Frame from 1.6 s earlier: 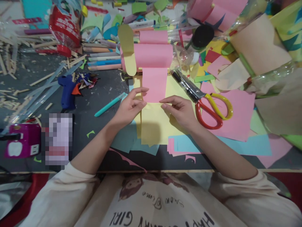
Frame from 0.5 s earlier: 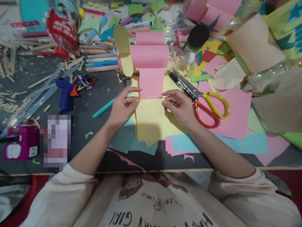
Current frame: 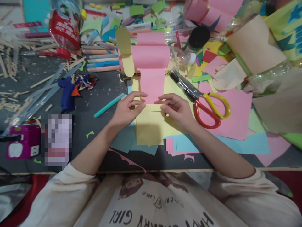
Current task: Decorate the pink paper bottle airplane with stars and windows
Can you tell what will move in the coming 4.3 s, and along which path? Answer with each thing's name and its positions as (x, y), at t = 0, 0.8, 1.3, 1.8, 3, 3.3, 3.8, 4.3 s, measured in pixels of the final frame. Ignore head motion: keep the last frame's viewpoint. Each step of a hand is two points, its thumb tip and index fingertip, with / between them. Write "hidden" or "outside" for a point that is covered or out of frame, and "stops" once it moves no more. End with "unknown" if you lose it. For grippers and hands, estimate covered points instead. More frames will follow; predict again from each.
yellow paper sheet: (150, 125) (153, 133) (149, 128) (152, 128) (151, 123) (150, 118) (157, 121) (158, 121)
left hand: (147, 105)/(147, 97) (151, 116)/(157, 107) (146, 108)/(152, 105) (148, 109)/(151, 102) (142, 103)/(141, 110) (137, 96)/(136, 104) (143, 105)/(147, 103) (144, 109)/(146, 110)
right hand: (158, 106)/(157, 101) (153, 114)/(154, 117) (156, 109)/(161, 111) (156, 107)/(157, 108) (163, 104)/(164, 107) (157, 106)/(162, 108) (158, 109)/(167, 115) (158, 110)/(166, 115)

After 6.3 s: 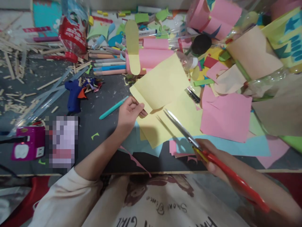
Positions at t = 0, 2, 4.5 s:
yellow paper sheet: (160, 83) (162, 89) (167, 96)
red and yellow scissors: (201, 150) (181, 141) hidden
left hand: (147, 102)/(138, 106) (148, 107)/(141, 109) (149, 113)/(148, 117)
right hand: (200, 164)/(190, 148) (176, 144)/(177, 151) unknown

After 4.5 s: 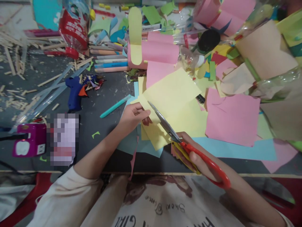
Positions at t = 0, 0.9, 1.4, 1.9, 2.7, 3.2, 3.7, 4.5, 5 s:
yellow paper sheet: (171, 95) (167, 98) (168, 98) (170, 103) (171, 104) (171, 104) (171, 109) (173, 111) (175, 117)
red and yellow scissors: hidden (179, 145) (179, 146) (177, 146) (177, 146) (176, 143) (174, 142) (172, 142) (211, 133)
left hand: (151, 113)/(149, 116) (147, 104)/(147, 107) (149, 103)/(144, 108) (151, 106)/(145, 113) (148, 105)/(148, 111) (150, 104)/(145, 115) (150, 106)/(145, 116) (148, 106)/(146, 117) (147, 104)/(144, 113)

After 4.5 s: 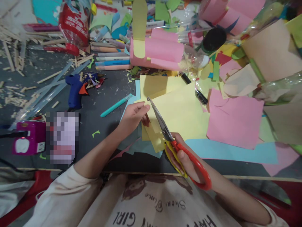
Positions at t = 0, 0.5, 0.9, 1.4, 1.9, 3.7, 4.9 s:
pink paper bottle airplane: (162, 50) (162, 50) (162, 50) (162, 50) (161, 53) (168, 83) (173, 86)
yellow paper sheet: (176, 112) (180, 119) stops
narrow yellow paper strip: (152, 118) (149, 117) (149, 117) (150, 118) (144, 111) (132, 106) (132, 106)
red and yellow scissors: (173, 144) (214, 135) (231, 109) (246, 108) stops
blue hot glue gun: (75, 86) (75, 86) (75, 86) (75, 86) (75, 86) hidden (151, 74)
left hand: (150, 106)/(147, 117) (148, 104)/(145, 113) (150, 103)/(145, 112) (150, 105)/(144, 114) (142, 103)/(139, 107) unknown
right hand: (175, 152)/(165, 147) (203, 140)/(203, 131) (226, 116)/(226, 104) (219, 57)/(215, 46) (173, 73)/(175, 44) (175, 99)/(173, 78) (174, 97)/(171, 75)

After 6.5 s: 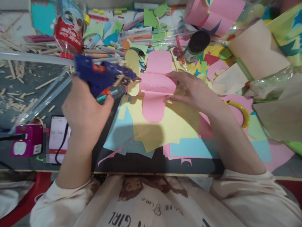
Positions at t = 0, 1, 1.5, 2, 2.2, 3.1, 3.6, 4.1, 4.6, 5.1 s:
pink paper bottle airplane: (155, 84) (154, 84) (153, 85) (153, 85) (153, 85) (149, 89) stops
narrow yellow paper strip: (123, 108) (123, 111) (121, 111) (139, 115) (143, 115) (176, 66) (163, 80) (147, 93) stops
blue hot glue gun: (94, 74) (73, 88) stops
left hand: (106, 98)/(82, 75) (123, 99)/(124, 95) (119, 96)/(114, 100) (133, 105)/(129, 105) (134, 108)/(133, 108) (132, 106)/(132, 91) (133, 107)/(139, 99) (132, 108)/(135, 99) (137, 109)/(145, 97) (136, 109)/(143, 97)
right hand: (165, 98)/(160, 77) (165, 98)/(160, 78) (163, 95)/(162, 77) (139, 109)/(141, 131) (143, 113)/(154, 122) (181, 71)/(184, 79) (168, 82)/(170, 89) (157, 91)/(154, 93) (156, 93)/(153, 97) (156, 89)/(157, 91)

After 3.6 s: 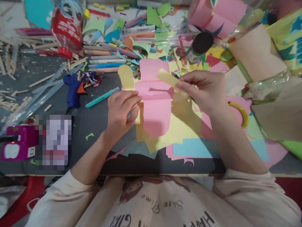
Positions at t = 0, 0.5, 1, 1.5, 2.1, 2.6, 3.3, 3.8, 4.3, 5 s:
narrow yellow paper strip: (171, 80) (155, 93) (156, 95) stops
left hand: (137, 107)/(143, 99) (136, 108)/(139, 99) (141, 109)/(149, 97) (139, 109)/(146, 97) (139, 109)/(147, 97) (145, 112)/(150, 97) (146, 114)/(150, 96) (144, 110)/(149, 96) (144, 112)/(148, 96) (143, 110)/(147, 95)
right hand: (173, 82)/(174, 89) (162, 91)/(158, 93) (161, 93)/(157, 97) (161, 89)/(161, 91) (163, 91)/(164, 73) (158, 96)/(161, 66) (154, 96)/(159, 69) (163, 95)/(161, 68) stops

